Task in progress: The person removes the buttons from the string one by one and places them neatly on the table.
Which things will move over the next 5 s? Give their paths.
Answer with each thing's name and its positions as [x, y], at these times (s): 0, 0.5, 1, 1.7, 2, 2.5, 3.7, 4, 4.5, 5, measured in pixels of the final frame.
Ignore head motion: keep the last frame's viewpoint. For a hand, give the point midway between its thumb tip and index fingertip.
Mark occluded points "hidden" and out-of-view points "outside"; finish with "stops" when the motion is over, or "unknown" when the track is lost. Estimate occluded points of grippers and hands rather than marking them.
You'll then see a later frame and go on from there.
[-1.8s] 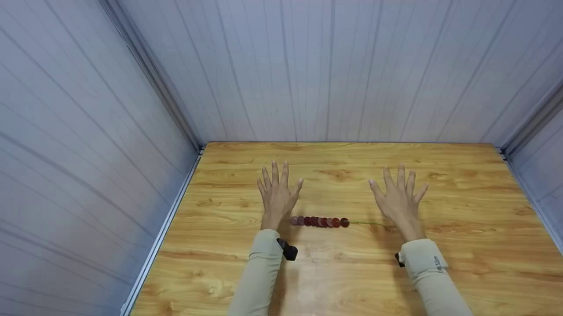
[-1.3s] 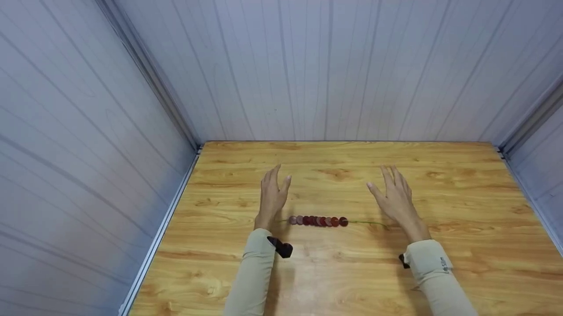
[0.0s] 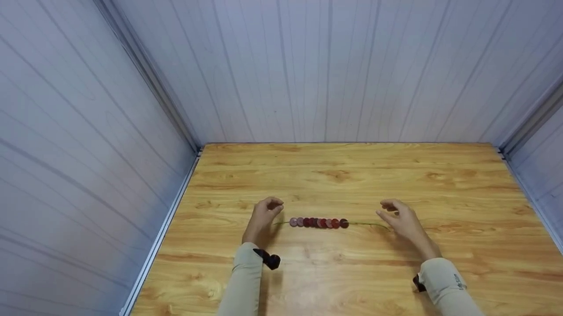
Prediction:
left hand: [279, 203] [280, 212] [279, 217] [280, 220] [280, 221] [279, 217] [273, 213] [274, 212] [277, 213] [276, 216]
right hand: [376, 205] [376, 212] [375, 217] [376, 221] [377, 223] [379, 220] [386, 215] [387, 214] [391, 213] [388, 216]

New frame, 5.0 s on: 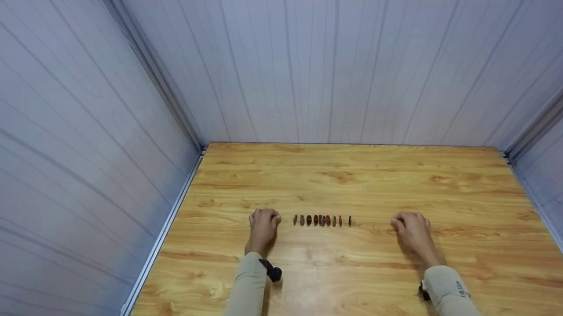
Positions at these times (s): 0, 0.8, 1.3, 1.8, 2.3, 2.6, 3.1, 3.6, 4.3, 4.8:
right hand: [390, 219] [385, 222] [383, 222] [382, 223] [380, 222] [374, 220] [359, 218] [345, 216] [336, 220] [335, 220]

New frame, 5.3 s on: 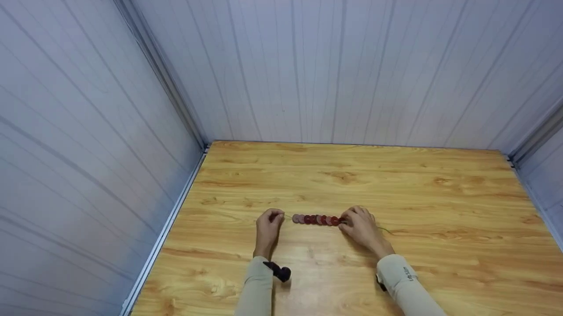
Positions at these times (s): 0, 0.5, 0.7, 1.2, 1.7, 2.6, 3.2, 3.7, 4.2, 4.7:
dark maroon button: [342, 221] [345, 220] [348, 219] [355, 219] [363, 218] [373, 218] [377, 218] [379, 218] stops
right hand: [337, 220] [340, 219] [343, 219] [350, 218] [358, 218] [369, 218] [372, 217] [375, 218] [374, 218] [379, 217]

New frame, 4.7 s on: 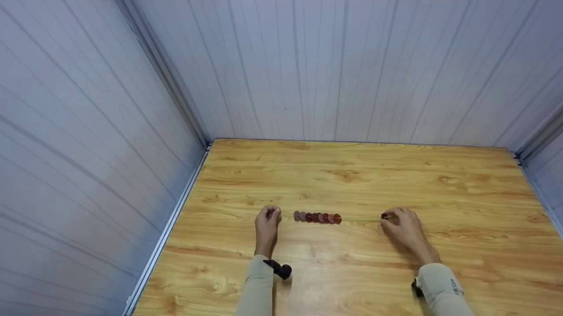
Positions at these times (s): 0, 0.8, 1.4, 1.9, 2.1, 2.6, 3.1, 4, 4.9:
dark maroon button: [384, 216] [390, 216] [391, 216] [393, 216] [395, 215] [397, 215] [401, 216] [404, 217] [408, 216]
right hand: [380, 215] [387, 215] [387, 215] [389, 215] [391, 215] [393, 214] [397, 214] [401, 216] [405, 215]

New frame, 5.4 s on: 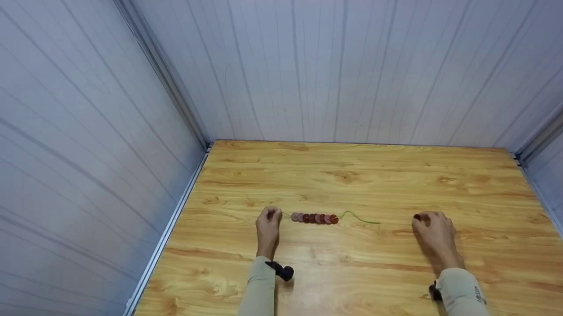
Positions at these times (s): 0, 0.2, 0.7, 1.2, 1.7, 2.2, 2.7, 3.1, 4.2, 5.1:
dark maroon button: [417, 217] [422, 216] [428, 214] [434, 215] stops
right hand: [413, 215] [418, 214] [424, 212] [430, 213] [429, 212] [430, 212] [417, 202] [392, 199] [335, 214] [328, 218]

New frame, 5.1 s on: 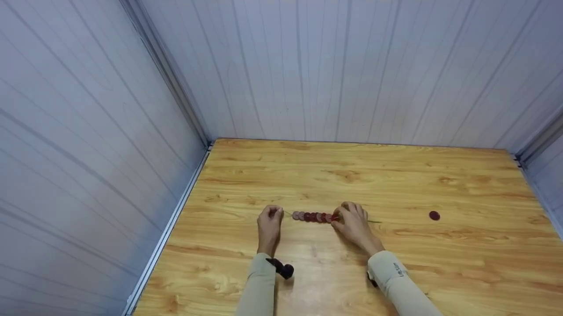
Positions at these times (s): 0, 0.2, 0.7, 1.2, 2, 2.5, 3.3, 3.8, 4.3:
bright red button: [335, 217] [336, 216] [339, 216] [341, 215] [349, 215] [354, 214] [363, 214] [367, 214] [373, 214]
right hand: [329, 217] [330, 217] [332, 216] [336, 216] [344, 214] [349, 214] [359, 213] [362, 213] [367, 213]

